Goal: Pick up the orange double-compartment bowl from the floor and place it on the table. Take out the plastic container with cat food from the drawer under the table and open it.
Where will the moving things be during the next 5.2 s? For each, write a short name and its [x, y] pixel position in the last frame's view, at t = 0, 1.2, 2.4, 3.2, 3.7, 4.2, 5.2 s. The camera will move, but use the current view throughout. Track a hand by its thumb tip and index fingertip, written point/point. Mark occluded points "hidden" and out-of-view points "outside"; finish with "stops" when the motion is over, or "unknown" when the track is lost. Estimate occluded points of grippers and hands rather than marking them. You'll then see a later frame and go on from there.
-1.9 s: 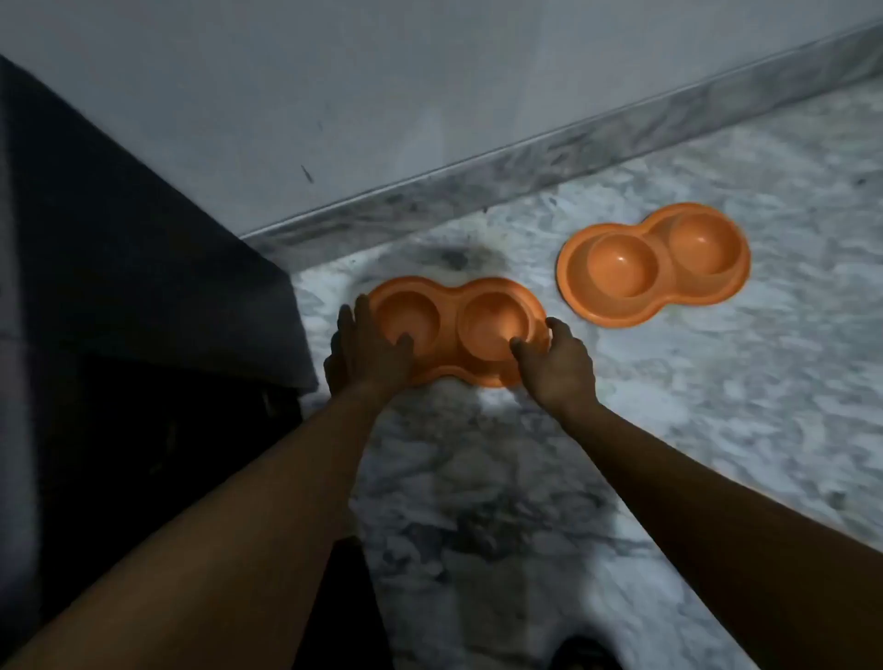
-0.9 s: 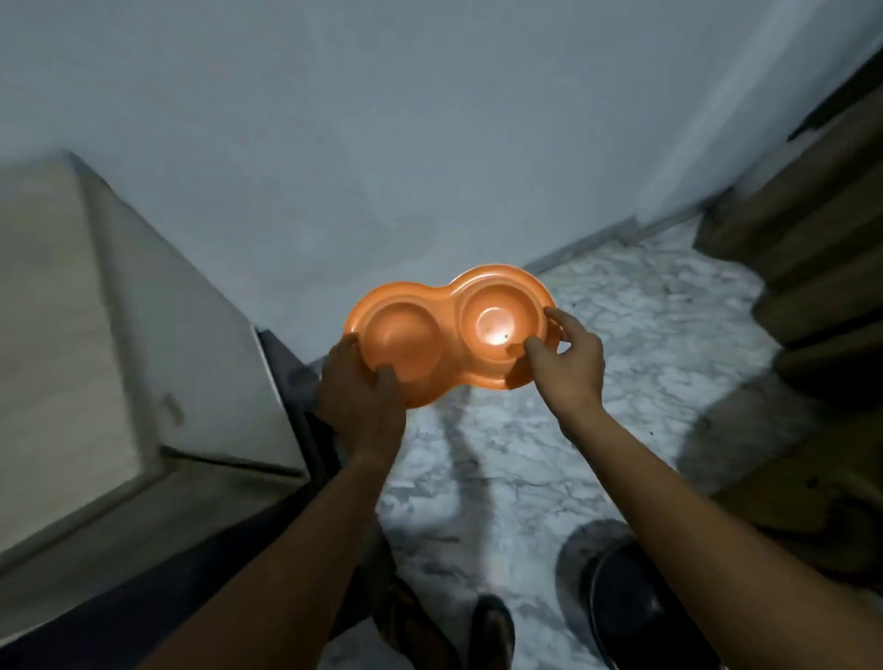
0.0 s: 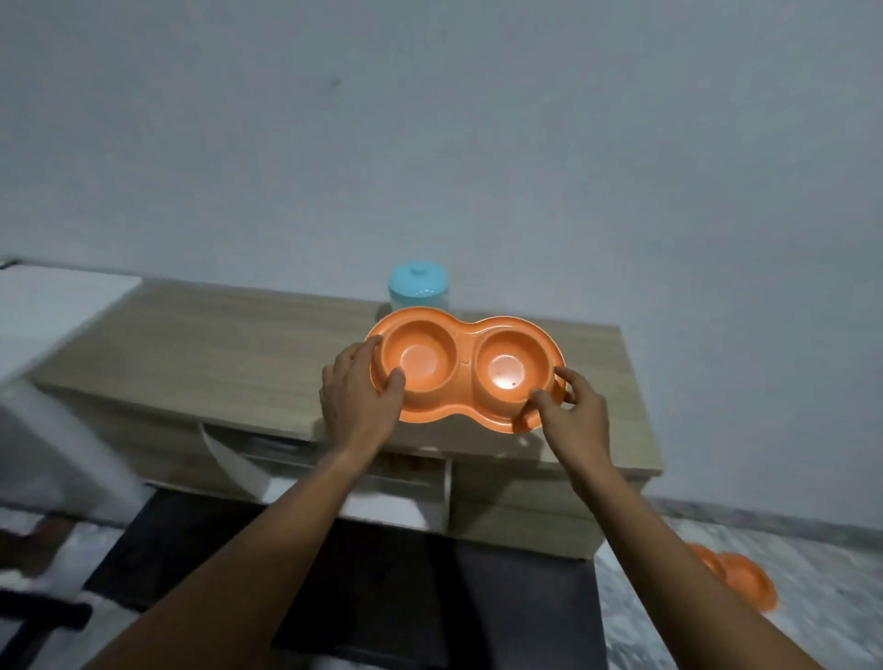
orange double pet bowl: [465, 369] [337, 362] stops
clear plastic food container: hidden hidden [282, 446] [209, 452] [202, 361] [232, 327] [246, 323]
clear lid with blue seal: hidden hidden hidden [239, 444] [234, 356] [260, 329] [272, 326]
left hand: [398, 369]/[377, 339] [246, 387]/[248, 373] [269, 458]/[261, 455] [179, 437]/[185, 443] [174, 339]/[174, 345] [214, 313]/[218, 313] [254, 293]/[239, 309]
right hand: [530, 388]/[550, 367] [334, 392]/[345, 386] [304, 454]/[311, 451] [226, 458]/[246, 456] [239, 346]/[245, 359] [262, 318]/[266, 322] [247, 324]/[265, 336]

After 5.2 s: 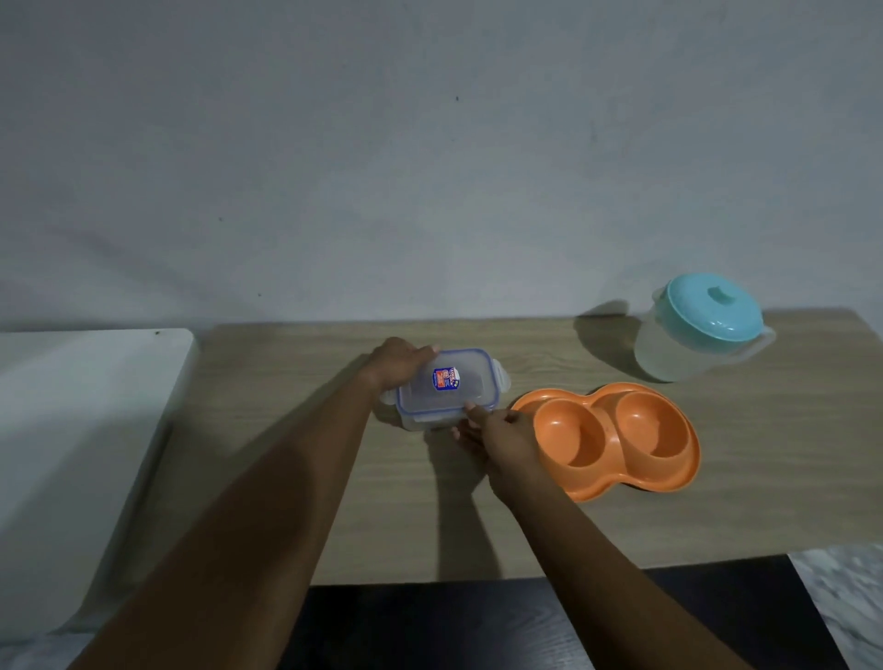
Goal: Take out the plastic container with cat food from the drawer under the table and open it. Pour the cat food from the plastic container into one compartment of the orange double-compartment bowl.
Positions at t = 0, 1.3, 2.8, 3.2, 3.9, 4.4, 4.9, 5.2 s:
clear plastic food container: [447, 399] [443, 396] [623, 381] [663, 391] stops
clear lid with blue seal: [447, 381] [450, 468] [424, 488] stops
left hand: [440, 348]/[422, 377] [427, 527]/[434, 504] [596, 479]/[573, 429] [620, 501]/[567, 422] [612, 483]/[563, 411] stops
right hand: [462, 406]/[477, 412] [485, 434]/[479, 447] [666, 381]/[667, 369] [691, 386]/[706, 352] [683, 391]/[701, 345] stops

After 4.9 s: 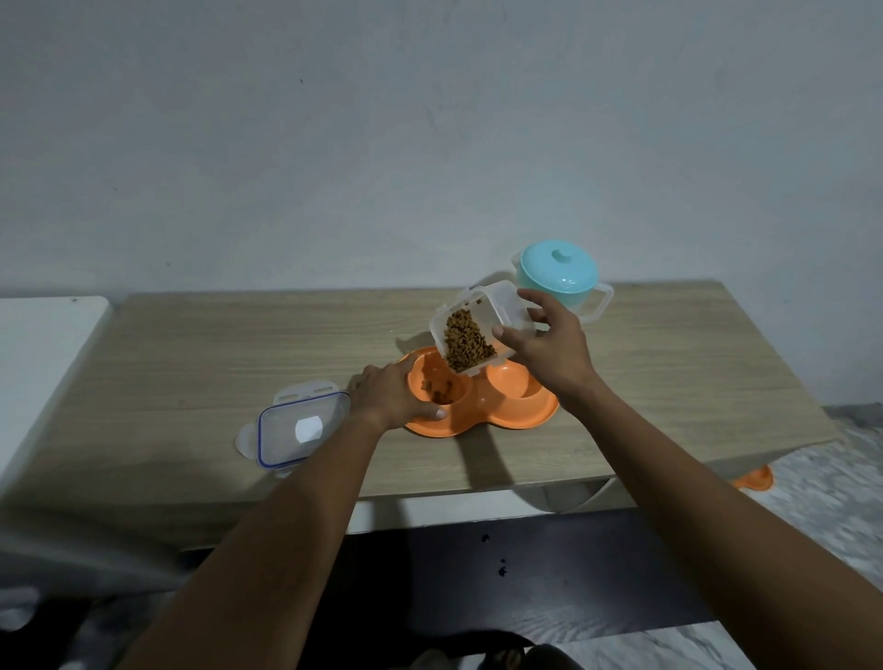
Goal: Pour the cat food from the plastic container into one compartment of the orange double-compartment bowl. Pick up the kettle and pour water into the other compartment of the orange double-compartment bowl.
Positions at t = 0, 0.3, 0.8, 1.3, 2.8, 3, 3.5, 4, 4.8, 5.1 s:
orange double pet bowl: [477, 392] [477, 392] [477, 392] [477, 392] [477, 392] [477, 392] [477, 392] [497, 395] stops
clear plastic food container: [480, 327] [480, 326] [480, 328] [484, 331] [450, 308] [444, 310] stops
clear pitcher with blue lid: [555, 280] [555, 280] [555, 280] [555, 280] [555, 280] [555, 280] [555, 280] [550, 289] [588, 305] [606, 332]
left hand: [453, 412]/[429, 364] [452, 411]/[429, 362] [453, 412]/[428, 362] [455, 411]/[429, 364] [456, 412]/[418, 350] [456, 412]/[416, 349] [479, 409]/[428, 363] [495, 410]/[442, 364] [490, 411]/[434, 351] [488, 409]/[434, 353]
right hand: [492, 325]/[519, 289] [493, 326]/[521, 290] [492, 327]/[517, 291] [499, 331]/[523, 297] [482, 297]/[482, 303] [476, 301]/[473, 309] [516, 302]/[514, 291] [587, 260]/[584, 289] [628, 276]/[637, 310] [650, 300]/[658, 335]

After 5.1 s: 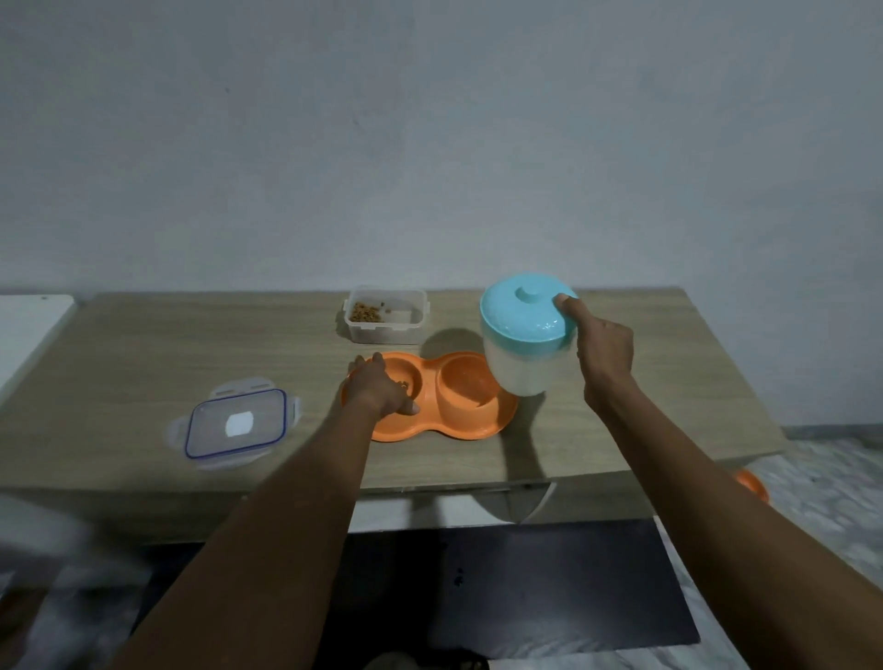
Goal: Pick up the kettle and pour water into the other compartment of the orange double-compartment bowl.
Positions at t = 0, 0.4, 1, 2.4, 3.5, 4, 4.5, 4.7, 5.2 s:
clear pitcher with blue lid: [527, 333] [539, 373] [540, 389] [543, 381] [546, 380] [548, 378] [548, 367] [544, 345] [487, 296]
right hand: [557, 299]/[570, 335] [565, 333]/[577, 373] [553, 345]/[571, 383] [559, 334]/[576, 370] [565, 332]/[580, 371] [565, 330]/[583, 371] [577, 323]/[591, 364] [578, 305]/[608, 349] [513, 259]/[526, 291]

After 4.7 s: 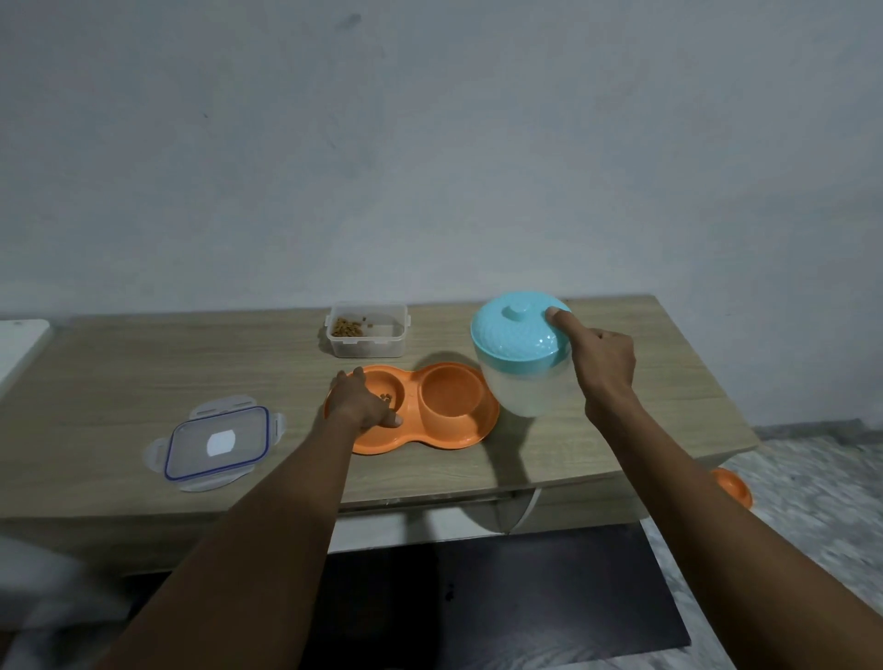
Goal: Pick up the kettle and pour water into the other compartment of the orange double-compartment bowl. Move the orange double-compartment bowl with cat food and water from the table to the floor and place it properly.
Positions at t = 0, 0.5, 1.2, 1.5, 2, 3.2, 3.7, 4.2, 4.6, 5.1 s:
orange double pet bowl: [413, 407] [413, 407] [414, 406] [412, 406] [450, 397] outside [739, 431] [636, 485] [631, 489] [630, 492]
clear pitcher with blue lid: [521, 352] [467, 305] [458, 306] stops
left hand: [399, 423]/[352, 369] [400, 421]/[353, 367] [403, 418]/[353, 366] [349, 388]/[340, 392] [379, 378]/[371, 369] [879, 344]/[840, 328] [712, 429]/[701, 429] [620, 489]/[614, 488] [624, 487]/[608, 482] [700, 483]/[680, 478]
right hand: [549, 312]/[579, 353] [489, 270]/[502, 301] [489, 348]/[496, 360] [477, 391]/[476, 413] [525, 397]/[527, 391] outside [795, 434]/[792, 429] [669, 480]/[671, 478] [662, 484]/[664, 481] [736, 482]/[746, 485]

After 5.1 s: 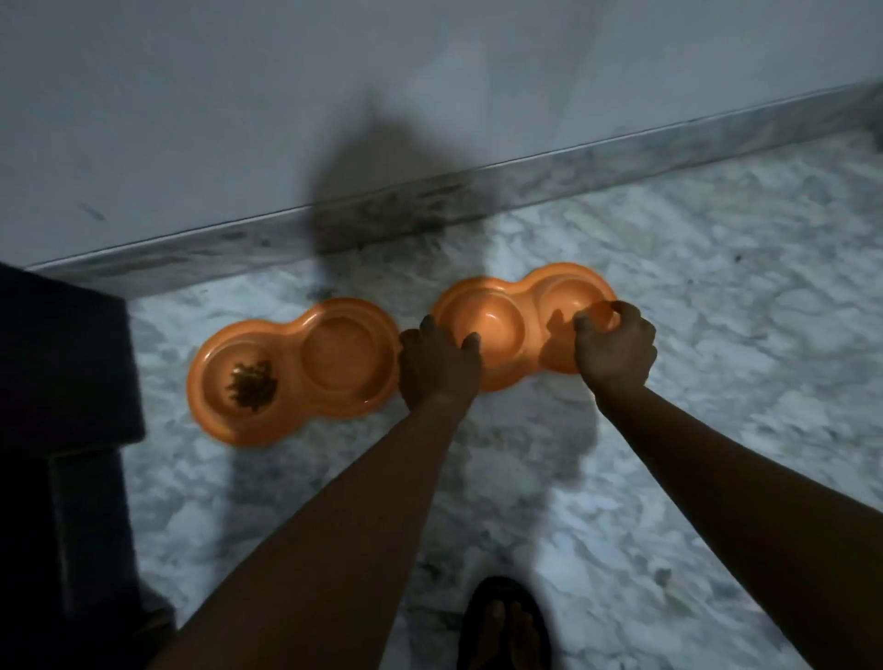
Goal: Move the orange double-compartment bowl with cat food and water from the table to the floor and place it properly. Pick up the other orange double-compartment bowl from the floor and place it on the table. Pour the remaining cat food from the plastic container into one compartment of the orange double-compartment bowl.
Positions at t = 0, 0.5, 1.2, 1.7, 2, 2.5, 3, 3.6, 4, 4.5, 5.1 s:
left hand: [473, 330]/[433, 318] [445, 333]/[424, 319] unknown
right hand: [577, 310]/[610, 307] [610, 334]/[653, 323] unknown

